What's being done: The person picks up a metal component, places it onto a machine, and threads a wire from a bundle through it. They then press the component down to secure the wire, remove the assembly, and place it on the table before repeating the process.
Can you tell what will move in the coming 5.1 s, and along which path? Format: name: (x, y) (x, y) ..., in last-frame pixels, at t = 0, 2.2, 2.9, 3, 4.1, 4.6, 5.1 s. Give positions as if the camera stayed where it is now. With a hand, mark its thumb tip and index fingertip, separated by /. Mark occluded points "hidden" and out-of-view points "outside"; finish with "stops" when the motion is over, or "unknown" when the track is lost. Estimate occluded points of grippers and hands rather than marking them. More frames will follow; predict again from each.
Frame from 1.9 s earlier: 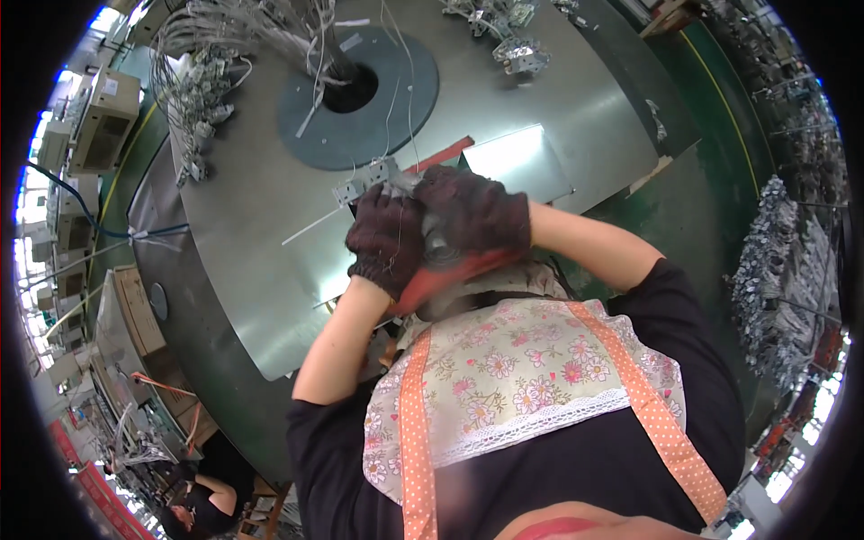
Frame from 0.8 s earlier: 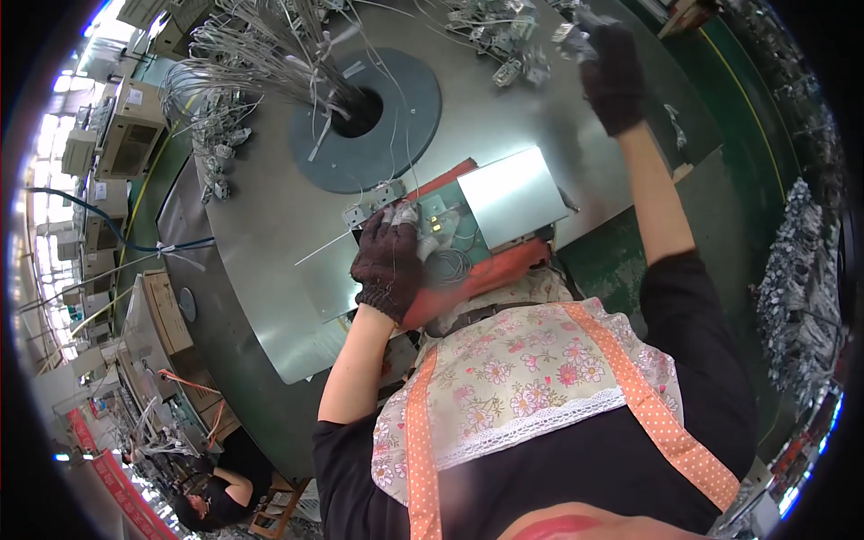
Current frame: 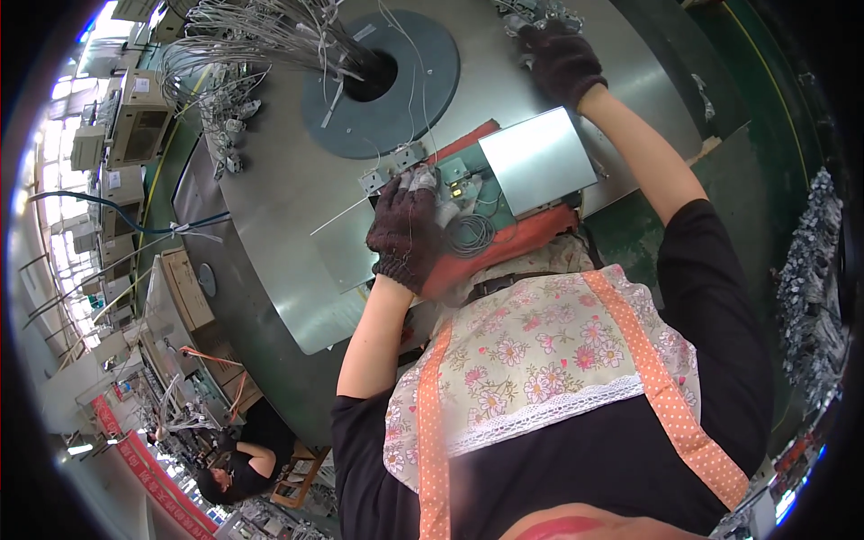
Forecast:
metal thermostat component with thin wire: (374, 180) (374, 180) (374, 180) (374, 180) (287, 165) (295, 178) (297, 175)
metal thermostat component with thin wire: hidden hidden hidden hidden (544, 53) (539, 59) (644, 81)
left hand: (450, 204)/(433, 171) (455, 208)/(440, 176) (467, 125)/(452, 110) (458, 125)/(442, 115) (343, 187)/(333, 178) (356, 194)/(346, 191) (360, 188)/(348, 183)
right hand: (534, 53)/(520, 30) (517, 47)/(522, 21) (542, 20)/outside (535, 21)/outside (544, 81)/(543, 43) (542, 82)/(534, 53) (650, 85)/(634, 64)

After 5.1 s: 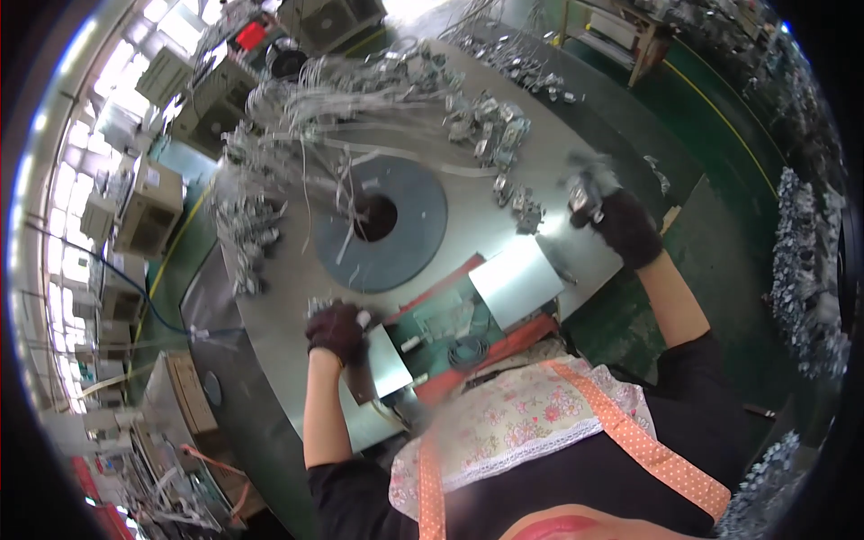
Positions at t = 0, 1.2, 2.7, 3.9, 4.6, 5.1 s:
metal thermostat component with thin wire: (585, 193) (451, 301) (437, 319) (445, 316) stops
metal thermostat component with thin wire: (528, 216) (528, 216) (528, 216) (514, 208) (596, 176) (569, 250)
left hand: (368, 320)/(357, 315) (365, 305)/(351, 309) (360, 317)/(351, 310) (450, 322)/(432, 299) (452, 330)/(433, 303) (454, 324)/(434, 296)
right hand: (589, 196)/(575, 182) (450, 290)/(422, 280) (465, 316)/(447, 308) (533, 226)/(511, 213) (590, 197)/(584, 183) (567, 251)/(543, 226)

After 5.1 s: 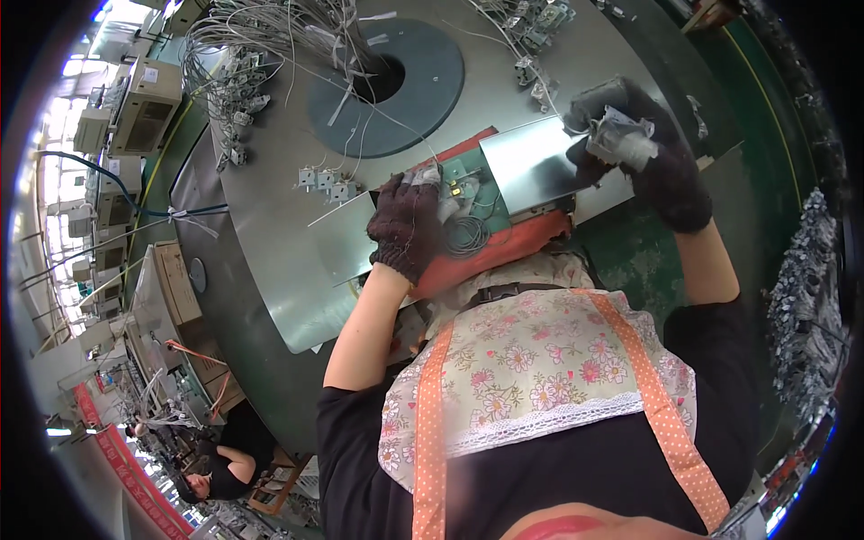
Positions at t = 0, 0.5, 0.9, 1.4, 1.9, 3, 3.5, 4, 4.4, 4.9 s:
metal thermostat component with thin wire: (443, 193) (445, 194) (440, 189) (442, 199) (443, 193) (448, 193) (446, 195) (435, 193) (412, 171) (377, 180)
metal thermostat component with thin wire: (612, 136) (511, 128) (480, 127) (511, 134) (493, 127) (493, 131) (476, 144) (507, 121) (493, 141) (438, 194)
left hand: (453, 204)/(435, 169) (452, 202)/(437, 170) (448, 200)/(440, 170) (453, 213)/(433, 176) (452, 204)/(439, 175) (453, 204)/(438, 172) (452, 204)/(437, 173) (446, 211)/(431, 170) (418, 177)/(413, 146) (354, 174)/(347, 160)
right hand: (610, 136)/(584, 99) (547, 105)/(488, 97) (520, 128)/(455, 86) (503, 150)/(490, 104) (518, 149)/(470, 85) (497, 159)/(473, 122) (477, 168)/(464, 124) (515, 145)/(488, 109) (492, 166)/(479, 129) (459, 190)/(448, 183)

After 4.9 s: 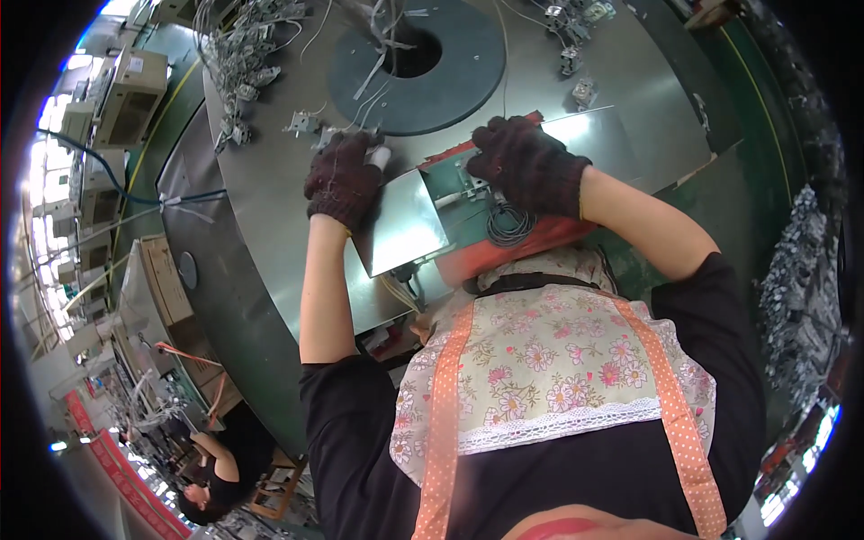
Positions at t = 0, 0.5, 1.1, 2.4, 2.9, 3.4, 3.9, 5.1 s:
metal thermostat component with thin wire: (412, 162) (375, 170) stops
metal thermostat component with thin wire: (479, 180) (483, 179) (487, 178) (477, 181) (482, 181) (481, 178) (484, 178) (411, 159)
metal thermostat component with thin wire: (583, 93) (583, 93) (578, 84) (658, 145) (554, 111) (589, 105) (518, 159) (510, 164)
left hand: (378, 155)/(370, 140) (484, 186)/(481, 165) (474, 189)/(472, 158) (482, 195)/(464, 158) (484, 196)/(468, 160) (486, 193)/(467, 155) (492, 194)/(474, 163) (368, 139)/(364, 124)
right hand: (498, 177)/(487, 169) (493, 198)/(473, 154) (577, 95)/(569, 75) (718, 152)/(637, 98) (579, 91)/(521, 75) (601, 132)/(574, 90) (533, 170)/(513, 135) (523, 175)/(507, 145)

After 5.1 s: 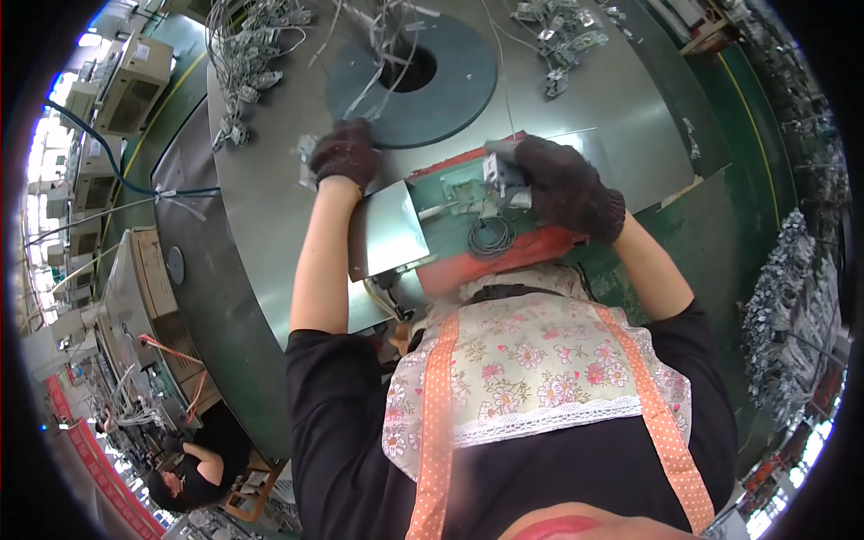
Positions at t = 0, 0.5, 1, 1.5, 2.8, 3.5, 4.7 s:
metal thermostat component with thin wire: (501, 178) (460, 193) (468, 192) (476, 192) (464, 195) (469, 194) (361, 182)
metal thermostat component with thin wire: (556, 82) (556, 82) (556, 82) (559, 110) (577, 116) (548, 112) (533, 141)
left hand: (367, 148)/(364, 134) (383, 159)/(367, 138) (479, 213)/(475, 182) (485, 207)/(464, 172) (472, 207)/(459, 171) (473, 206)/(460, 174) (465, 160)/(454, 139)
right hand: (513, 188)/(499, 160) (488, 200)/(477, 187) (492, 195)/(462, 155) (562, 123)/(547, 96) (609, 118)/(549, 74) (562, 134)/(505, 84) (532, 162)/(521, 119)

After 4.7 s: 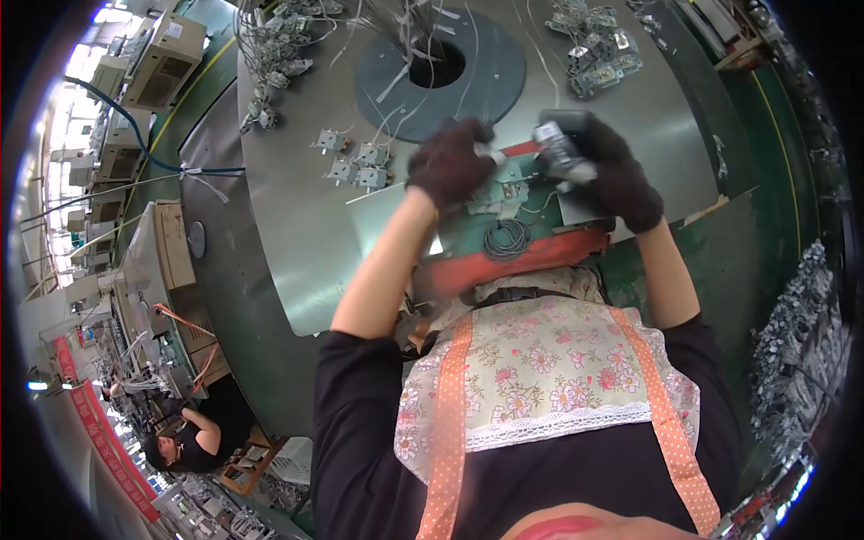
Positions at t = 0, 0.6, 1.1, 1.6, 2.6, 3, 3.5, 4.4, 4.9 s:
metal thermostat component with thin wire: (555, 147) (477, 192) (486, 192) (495, 192) stops
metal thermostat component with thin wire: (593, 81) (593, 81) (593, 81) (590, 114) (745, 212) (601, 139) (608, 176) stops
left hand: (488, 160)/(479, 138) (408, 150)/(394, 138) (491, 212)/(495, 187) (499, 207)/(483, 171) (497, 207)/(486, 170) (492, 206)/(480, 170) stops
right hand: (554, 168)/(546, 124) (505, 199)/(495, 188) (500, 217)/(477, 169) (602, 124)/(595, 94) (757, 243)/(725, 153) (611, 140)/(563, 117) (613, 188)/(548, 137) (591, 200)/(550, 138) (590, 199)/(556, 138)

